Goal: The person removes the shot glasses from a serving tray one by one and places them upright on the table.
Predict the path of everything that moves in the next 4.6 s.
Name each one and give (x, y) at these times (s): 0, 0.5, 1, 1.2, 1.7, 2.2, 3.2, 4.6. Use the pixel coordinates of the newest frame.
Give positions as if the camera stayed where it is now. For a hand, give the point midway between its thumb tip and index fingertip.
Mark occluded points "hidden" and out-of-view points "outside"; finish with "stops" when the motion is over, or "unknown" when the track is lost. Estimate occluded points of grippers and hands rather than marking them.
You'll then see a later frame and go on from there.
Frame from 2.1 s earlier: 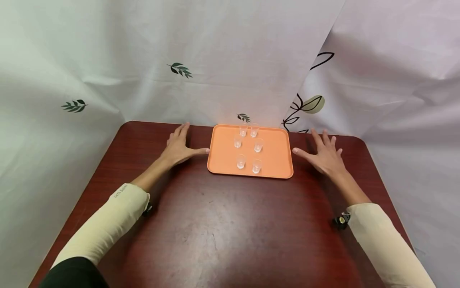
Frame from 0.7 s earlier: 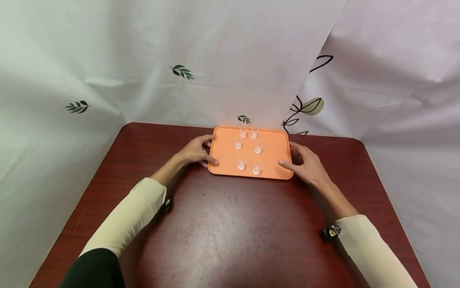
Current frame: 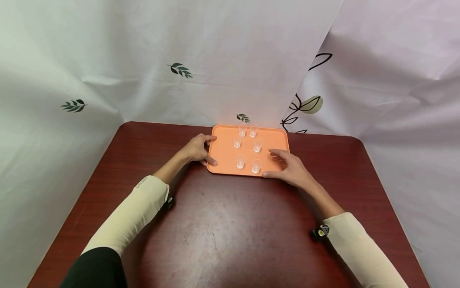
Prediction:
clear shot glass: (257, 166) (257, 166) (257, 165) (259, 164) (270, 157) (287, 143) (298, 136) (300, 135)
right hand: (264, 163) (255, 165) (252, 164) (253, 164) (264, 157) (283, 140) (295, 133) (303, 138)

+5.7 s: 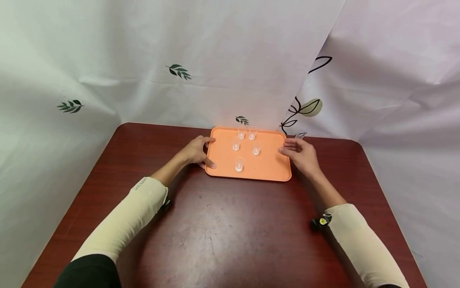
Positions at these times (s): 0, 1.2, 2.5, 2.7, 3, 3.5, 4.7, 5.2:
clear shot glass: (257, 149) (258, 148) (275, 152) (278, 153) (284, 155) (294, 154) (309, 146) (311, 143)
right hand: (280, 145) (253, 147) (270, 149) (275, 150) (281, 151) (292, 151) (309, 143) (309, 139)

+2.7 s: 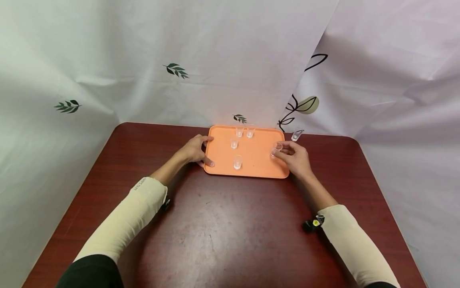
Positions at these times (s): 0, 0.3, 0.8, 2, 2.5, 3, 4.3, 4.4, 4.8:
clear shot glass: (276, 150) (281, 153) (292, 151) (307, 143) (308, 140) (310, 138) stops
right hand: (273, 148) (279, 149) (290, 148) (306, 140) (306, 136) (309, 134) (314, 142) (313, 143) (309, 145)

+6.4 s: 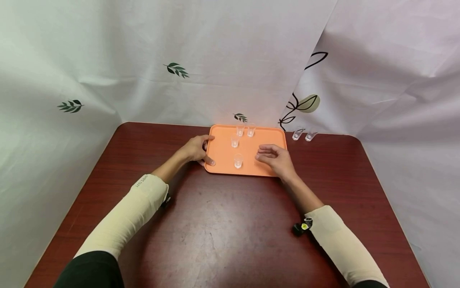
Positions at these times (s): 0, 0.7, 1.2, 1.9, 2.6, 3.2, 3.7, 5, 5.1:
clear shot glass: (238, 162) (238, 162) (239, 160) (250, 158) (270, 153) (288, 146) (299, 145) (322, 140) (322, 139)
right hand: (255, 152) (237, 161) (233, 161) (245, 157) (267, 151) (285, 144) (298, 142) (321, 137) (322, 136)

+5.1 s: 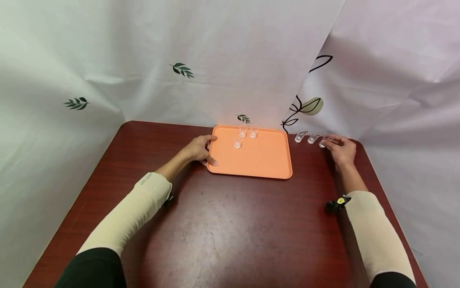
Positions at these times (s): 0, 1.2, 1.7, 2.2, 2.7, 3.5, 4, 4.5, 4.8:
right hand: (324, 139) (328, 145) (320, 148) (298, 143) (281, 138) (246, 141) (237, 140) stops

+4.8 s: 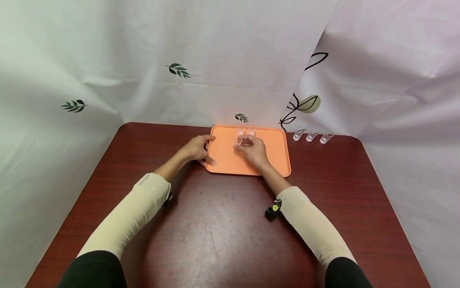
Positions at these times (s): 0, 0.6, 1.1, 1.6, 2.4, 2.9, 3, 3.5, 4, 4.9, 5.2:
clear shot glass: (239, 143) (245, 147) (255, 148) (264, 149) (282, 150) (295, 149) (298, 149) (316, 149) (326, 148) (328, 148) (329, 148)
right hand: (233, 142) (239, 145) (249, 146) (260, 147) (279, 146) (293, 147) (296, 147) (314, 146) (324, 145) (331, 150) (330, 153)

